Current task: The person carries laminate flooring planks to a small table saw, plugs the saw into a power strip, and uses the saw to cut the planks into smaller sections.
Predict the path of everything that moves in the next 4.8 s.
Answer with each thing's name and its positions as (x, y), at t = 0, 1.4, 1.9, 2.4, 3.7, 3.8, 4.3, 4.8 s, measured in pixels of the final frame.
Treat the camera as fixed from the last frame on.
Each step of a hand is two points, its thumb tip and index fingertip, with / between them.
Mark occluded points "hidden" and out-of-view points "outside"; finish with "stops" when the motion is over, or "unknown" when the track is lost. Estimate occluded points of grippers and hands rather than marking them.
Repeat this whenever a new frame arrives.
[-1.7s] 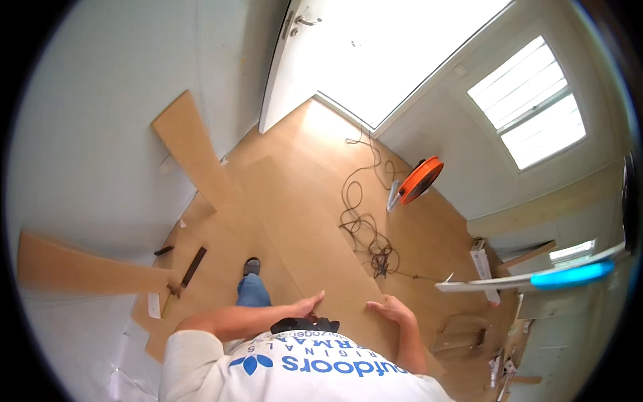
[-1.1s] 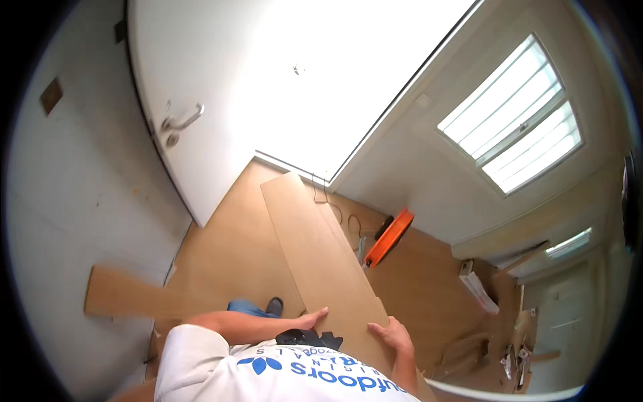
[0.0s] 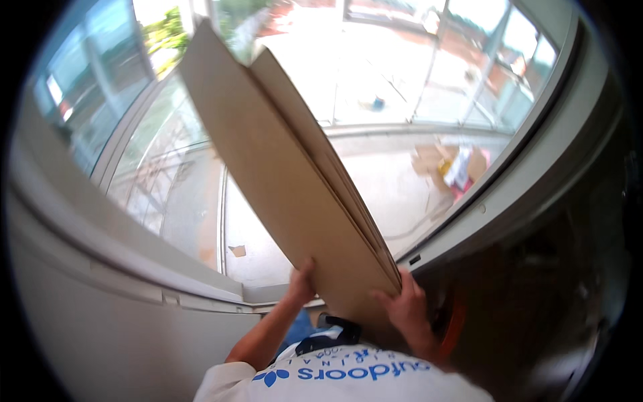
long laminate plank: (296, 206) (427, 57) (451, 90) (454, 109) (444, 147) (452, 152) stops
bundle of long laminate planks: (327, 176) (400, 111) (420, 150) (424, 157) (403, 179) (402, 177) hidden hidden
stack of medium laminate planks: hidden (482, 168) (482, 168) (482, 168) (480, 166) (479, 166) (472, 177) (498, 195)
left hand: (306, 261)/(317, 255) (361, 92)/(356, 96) (392, 122)/(388, 123) (411, 135)/(406, 136) (400, 161)/(397, 159) (397, 156)/(396, 153) (467, 148)/(466, 154) (491, 195)/(491, 204)
right hand: (376, 293)/(398, 271) (376, 125)/(375, 127) (433, 169)/(431, 176) (467, 173)/(464, 175) (480, 181)/(479, 182) (478, 179)/(478, 180) (477, 184)/(478, 186) (504, 210)/(506, 218)

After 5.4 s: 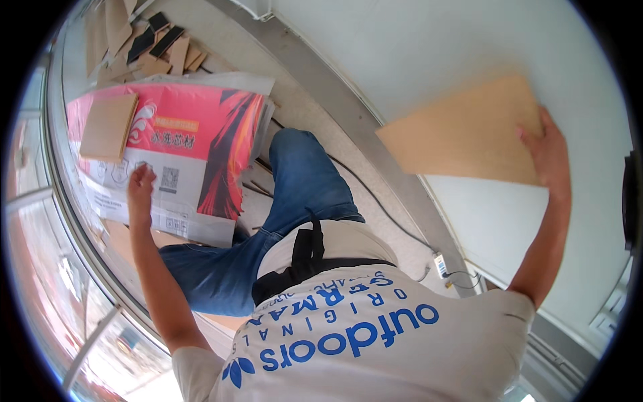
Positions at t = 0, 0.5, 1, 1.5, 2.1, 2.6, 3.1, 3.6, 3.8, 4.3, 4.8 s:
stack of medium laminate planks: (467, 136) (448, 157) (321, 199) (321, 199) (321, 199) (396, 202) (440, 157) (435, 155) (410, 158) stops
stack of short laminate pieces: (109, 127) (109, 127) (109, 127) (113, 130) (155, 171) (156, 177) (155, 182) (149, 167) (146, 149) (151, 143) (139, 171)
left hand: (148, 171)/(146, 165) (145, 170)/(146, 160) (148, 191)/(140, 178) (143, 205)/(137, 200) (145, 188)/(149, 189) (133, 201)/(139, 196) (129, 209)/(134, 206) (143, 204)/(142, 196) (151, 195)/(152, 183) (144, 216)/(151, 187) (103, 230)/(113, 201)
right hand: (522, 128)/(526, 108) (515, 148)/(525, 136) (146, 133)/(149, 138) (126, 137)/(131, 137) (253, 169)/(255, 159) (394, 193)/(400, 192) (454, 138)/(433, 128) (416, 134)/(410, 116) (266, 145)/(263, 134) (226, 146)/(221, 132) (232, 134)/(222, 136)

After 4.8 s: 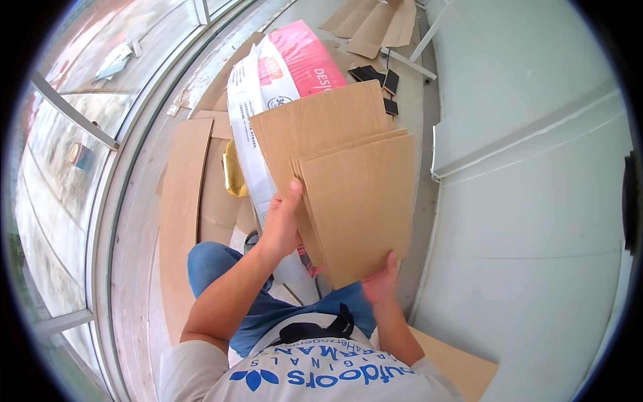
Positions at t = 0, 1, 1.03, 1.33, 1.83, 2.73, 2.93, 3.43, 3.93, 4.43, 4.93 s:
stack of short laminate pieces: (347, 191) (397, 281) (398, 283) (419, 293) (442, 292) (420, 298) stops
pink and white cardboard packaging: (281, 100) (281, 100) (281, 100) (281, 100) (281, 100) (313, 142) (319, 144) (402, 52) outside (327, 63) (327, 63)
small table saw with yellow dust bag: (235, 169) (235, 169) (235, 169) (235, 169) (235, 169) (235, 169) (235, 169) (235, 169) (235, 169) (306, 111) (310, 111)
left hand: (295, 178)/(314, 173) (366, 249)/(364, 261) (367, 252)/(366, 263) (395, 272)/(395, 271) (348, 229)/(354, 212) (325, 239)/(331, 221) (324, 246)/(331, 229) (327, 262)/(341, 245) (313, 278)/(323, 266) (269, 136)/(271, 126) (281, 113)/(292, 115)
right hand: (397, 252)/(383, 240) (421, 274)/(430, 245) (422, 276)/(432, 247) (444, 297)/(450, 271) (457, 289)/(466, 288) (379, 219)/(382, 215) (418, 214)/(420, 214) (526, 60)/(539, 51) (335, 98)/(349, 87) (362, 129)/(371, 124) (367, 137)/(376, 127)

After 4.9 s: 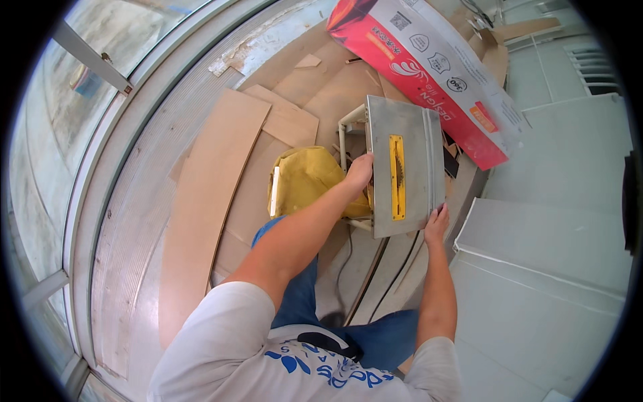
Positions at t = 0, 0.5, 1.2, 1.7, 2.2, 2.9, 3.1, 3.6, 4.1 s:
small table saw with yellow dust bag: (402, 166) (397, 179) (335, 187) (359, 196) (341, 172) (333, 176) (335, 183) stops
left hand: (370, 151)/(379, 158) (357, 140)/(366, 145) (274, 155)/(273, 161) (303, 189)/(292, 174) (290, 312)/(276, 291) (181, 389)/(165, 375) (161, 332)/(152, 322) (221, 239)/(203, 225) (208, 234)/(188, 221)
right hand: (433, 208)/(444, 200) (434, 192)/(430, 198) (383, 225)/(384, 221) (395, 192)/(404, 177) (395, 111)/(395, 110) (355, 84)/(355, 85) (388, 110)/(392, 99) (414, 236)/(408, 233) (408, 227)/(399, 230)

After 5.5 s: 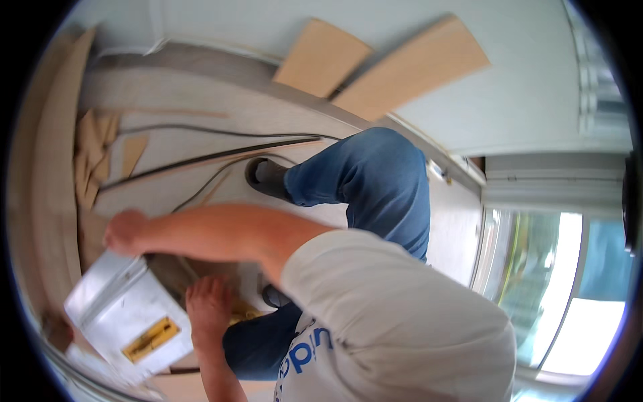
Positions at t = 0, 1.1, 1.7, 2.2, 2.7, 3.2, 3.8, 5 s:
left hand: (223, 293)/(219, 281) (194, 303)/(186, 295) (229, 257)/(214, 246) (235, 254)/(218, 251) (232, 257)/(217, 258) (233, 256)/(221, 260) (226, 274)/(221, 275) (256, 297)/(254, 291)
right hand: (114, 245)/(121, 246) (397, 204)/(397, 205) (416, 190)/(418, 189) (430, 173)/(429, 177) (427, 175)/(428, 183) (428, 173)/(428, 180) (424, 176)/(423, 177) (182, 131)/(174, 126)

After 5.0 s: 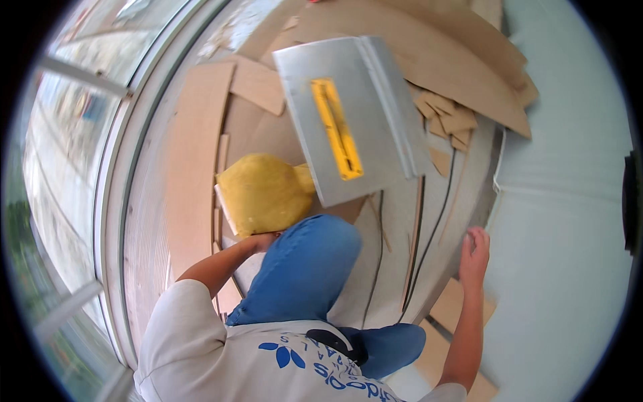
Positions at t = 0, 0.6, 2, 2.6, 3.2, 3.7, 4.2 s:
long laminate plank: (195, 166) (195, 166) (160, 231) (137, 254) (269, 147) (271, 161) (190, 197)
small table saw with yellow dust bag: (347, 121) (347, 116) (370, 109) (354, 111) (360, 130) stops
left hand: (288, 239)/(291, 237) (269, 274)/(268, 271) (195, 221)/(173, 223) (163, 240)/(165, 251) (162, 269)/(173, 286) (168, 265)/(172, 281) (124, 277)/(142, 289)
right hand: (469, 238)/(472, 231) (425, 136)/(431, 131) (452, 142)/(452, 138) (435, 141)/(434, 134) outside outside (308, 122)/(290, 134)

